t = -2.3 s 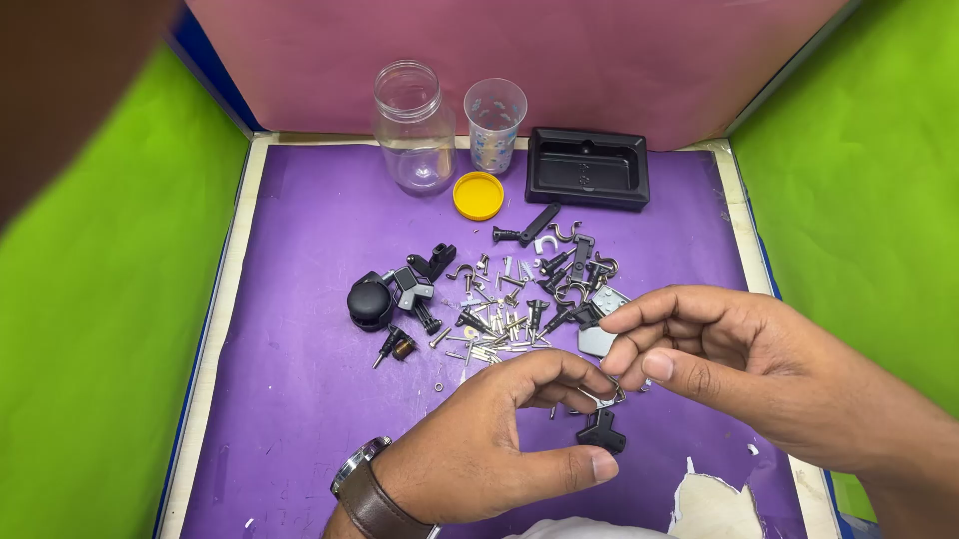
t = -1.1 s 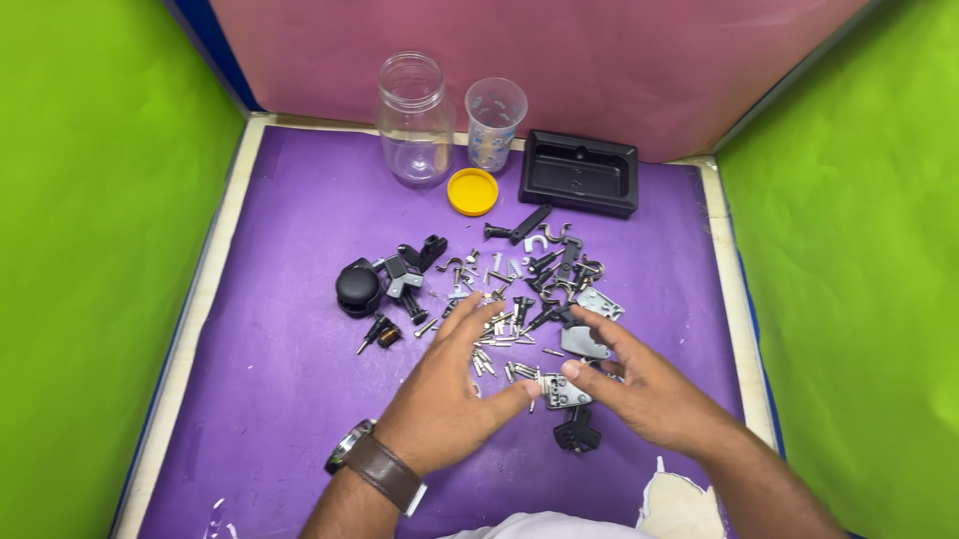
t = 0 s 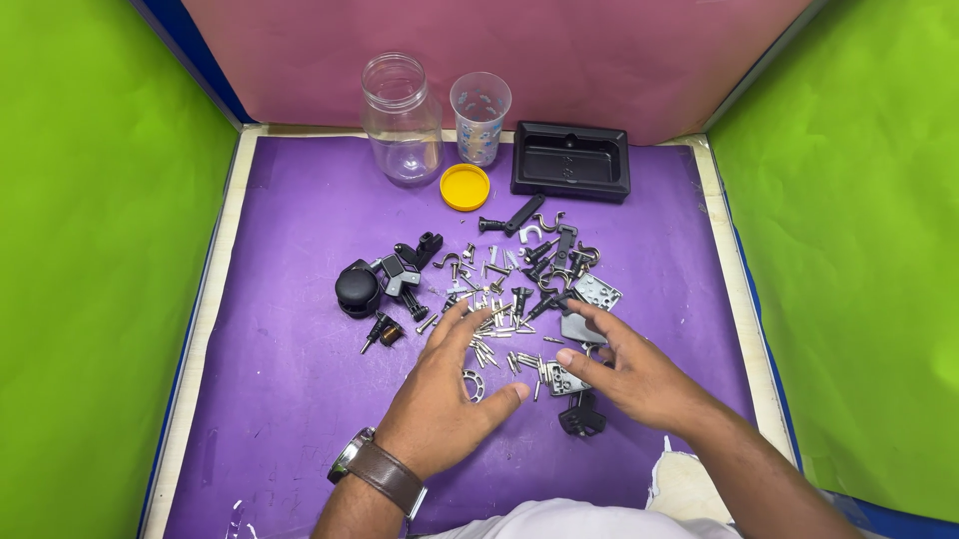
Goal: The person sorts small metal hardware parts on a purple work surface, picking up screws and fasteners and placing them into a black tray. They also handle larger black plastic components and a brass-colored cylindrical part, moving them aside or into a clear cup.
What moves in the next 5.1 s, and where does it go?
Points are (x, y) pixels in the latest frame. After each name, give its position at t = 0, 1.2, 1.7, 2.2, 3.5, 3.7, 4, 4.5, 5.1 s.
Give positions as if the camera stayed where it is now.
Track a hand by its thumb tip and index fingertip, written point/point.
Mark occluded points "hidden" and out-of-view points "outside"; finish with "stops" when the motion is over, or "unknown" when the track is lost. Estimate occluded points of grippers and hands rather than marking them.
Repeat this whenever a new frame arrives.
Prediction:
small silver screws: hidden hidden hidden hidden (579, 216) (580, 202) (585, 177) (583, 166) (574, 163)
left hand: (521, 395)/(487, 310) (461, 341)/(464, 324) (464, 349)/(462, 329) (464, 337)/(466, 327) (495, 342)/(499, 325) (484, 345)/(496, 336) (490, 344)/(500, 341) (494, 333)/(502, 330) (494, 324)/(500, 317)
right hand: (558, 353)/(572, 302) (542, 337)/(540, 321) (516, 351)/(513, 326) (506, 338)/(505, 325) (584, 204)/(578, 204) (596, 196)/(581, 190) (610, 173)/(592, 169) (619, 151)/(594, 165) (580, 205)/(566, 199)

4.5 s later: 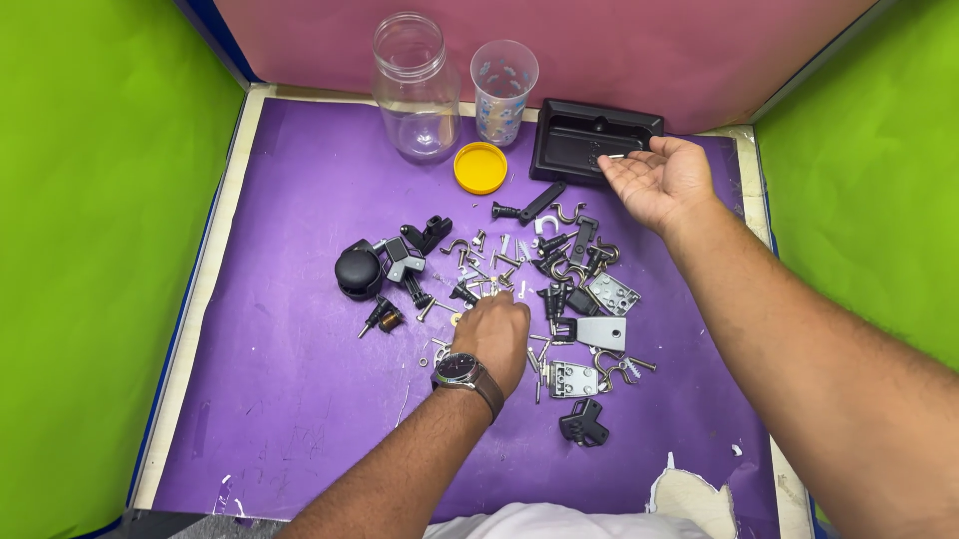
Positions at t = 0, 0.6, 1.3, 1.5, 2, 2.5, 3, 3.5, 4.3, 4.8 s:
black plastic tray: (595, 142) (595, 142) (595, 142) (595, 142) (595, 142) (595, 142) (595, 142) (602, 174) (603, 200) (603, 200)
small silver screw: hidden hidden (530, 286) (530, 293) (568, 267) (611, 172) (616, 155) hidden hidden hidden
left hand: (503, 331)/(512, 328) (505, 323)/(512, 316) (526, 295)/(523, 290) (526, 293)/(523, 291) (504, 319)/(505, 317) (497, 333)/(497, 328) (491, 326)/(492, 322) (494, 338)/(495, 334) (484, 351)/(475, 334) (477, 372)/(468, 349)
right hand: (657, 141)/(626, 154) (608, 201)/(593, 192) (543, 292)/(535, 288) (543, 294)/(536, 291) (587, 266)/(578, 261) (622, 168)/(620, 167) (621, 172)/(626, 162) (603, 235)/(610, 195) (527, 340)/(531, 312) (494, 345)/(504, 317)

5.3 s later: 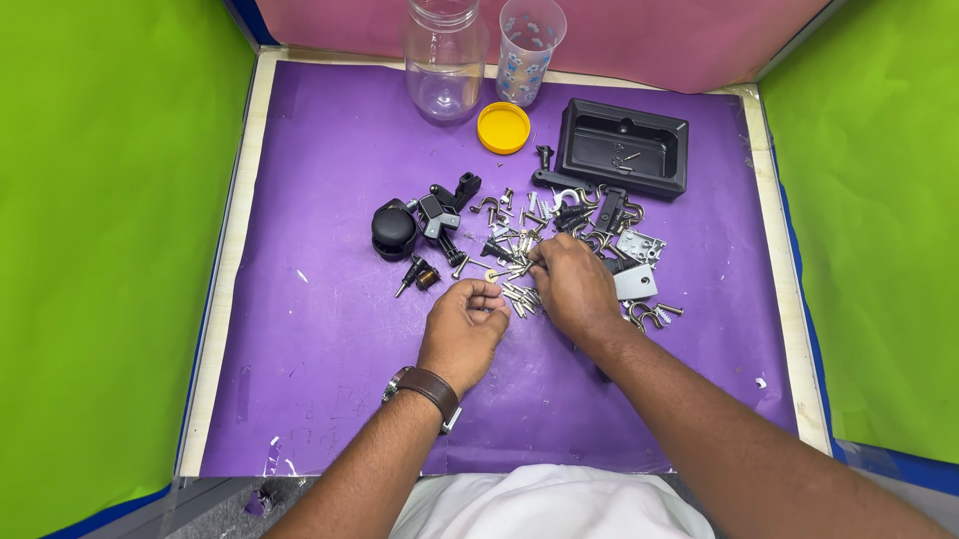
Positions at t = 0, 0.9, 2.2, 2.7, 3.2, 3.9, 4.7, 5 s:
small silver screws: hidden (538, 255) (631, 161) hidden hidden hidden hidden hidden
left hand: (507, 311)/(499, 295) (533, 310)/(525, 293) (512, 303)/(508, 289) (505, 303)/(496, 281) (508, 308)/(502, 280) (507, 298)/(501, 270) (498, 299)/(491, 269) (499, 300)/(492, 269)
right hand: (534, 273)/(537, 260) (548, 266)/(545, 258) (680, 158)/(661, 155) (546, 295)/(548, 269) (530, 340)/(530, 301) (546, 279)/(551, 271) (512, 284)/(516, 263) (513, 284)/(519, 274)

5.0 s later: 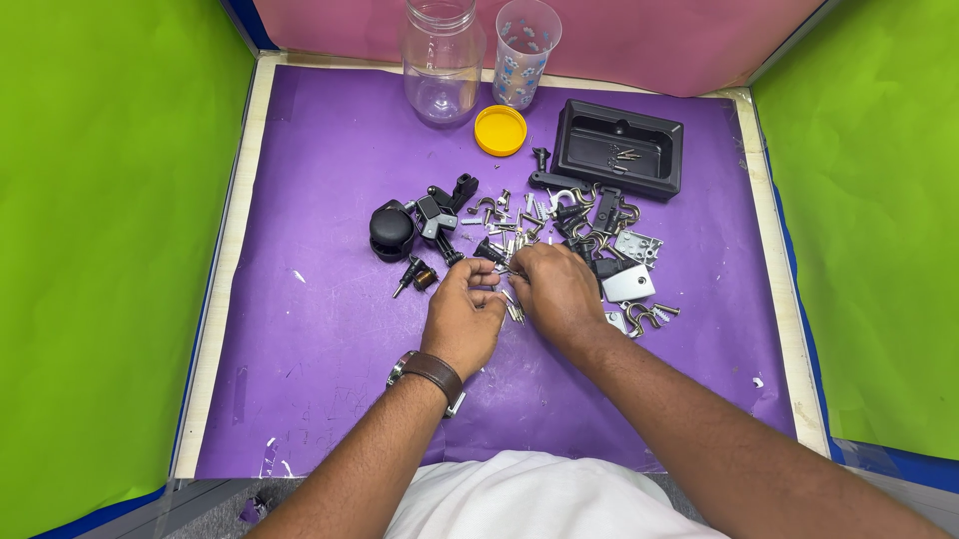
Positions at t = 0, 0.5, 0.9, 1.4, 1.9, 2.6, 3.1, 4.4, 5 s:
bunch of silver screws: (514, 273) (510, 282) (509, 288) (510, 289) (511, 293) (515, 287) (555, 266) (629, 156) (623, 153)
left hand: (499, 299)/(492, 268) (499, 302)/(494, 273) (498, 301)/(489, 273) (499, 302)/(490, 276) (501, 304)/(494, 278) (514, 300)/(510, 274) (511, 291)/(501, 262) stops
right hand: (513, 283)/(519, 273) (520, 295)/(522, 282) (522, 289)/(522, 285) (522, 290)/(522, 287) (520, 295)/(518, 291) (525, 289)/(523, 283) (559, 259)/(548, 250) (674, 160)/(663, 153) (581, 252)/(577, 240)

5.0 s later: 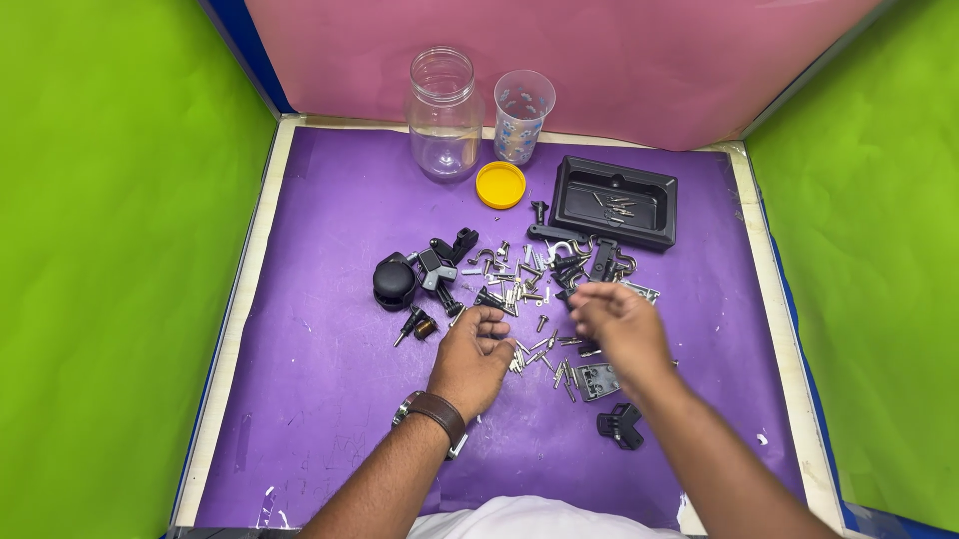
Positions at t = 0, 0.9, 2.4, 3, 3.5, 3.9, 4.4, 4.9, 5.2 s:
small silver screws: hidden (510, 350) (523, 337) (594, 268) (648, 210) (637, 213) hidden hidden hidden
left hand: (511, 343)/(500, 317) (499, 358)/(493, 333) (509, 340)/(513, 336) (511, 345)/(515, 342) stops
right hand: (581, 305)/(578, 292) (520, 361)/(531, 355) (531, 337)/(526, 334) (599, 259)/(594, 257) (659, 206)/(656, 214) (645, 211)/(642, 214) (630, 223)/(635, 213) (605, 257)/(611, 232) (607, 265)/(613, 244)

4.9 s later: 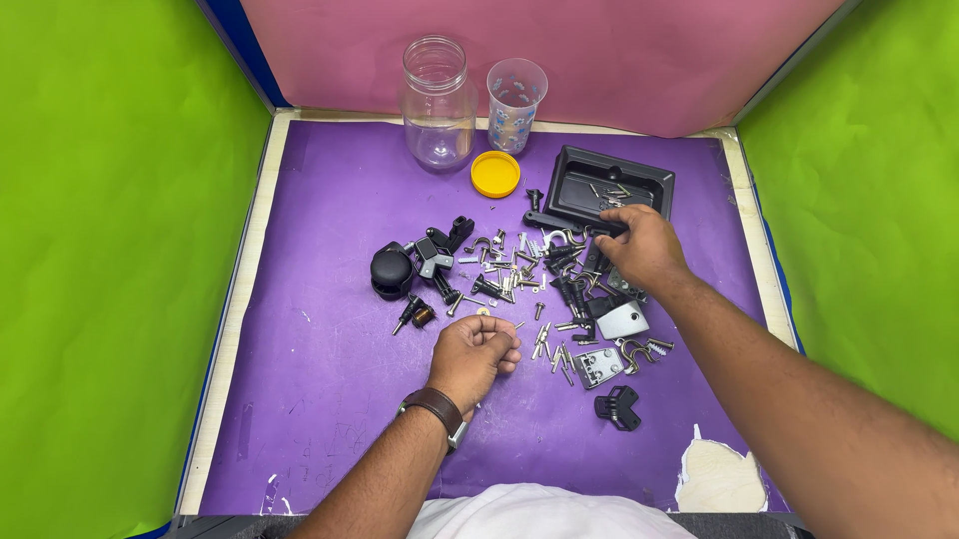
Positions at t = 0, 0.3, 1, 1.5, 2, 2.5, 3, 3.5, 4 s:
thin silver screw: (521, 325) (523, 326) (529, 306) (624, 230) hidden hidden hidden hidden hidden
left hand: (510, 335)/(513, 331) (513, 334)/(516, 332) (529, 306)/(530, 310) (521, 316)/(524, 326) (502, 334)/(504, 331) (483, 332)/(480, 324) (467, 337)/(464, 332) (476, 368)/(469, 353) (511, 372)/(506, 352)
right hand: (600, 244)/(605, 219) (602, 252)/(607, 231) (538, 312)/(528, 303) (637, 232)/(632, 227) (611, 241)/(614, 233) (501, 362)/(499, 324) (534, 361)/(546, 327) (546, 357)/(550, 336) (552, 347)/(544, 335)

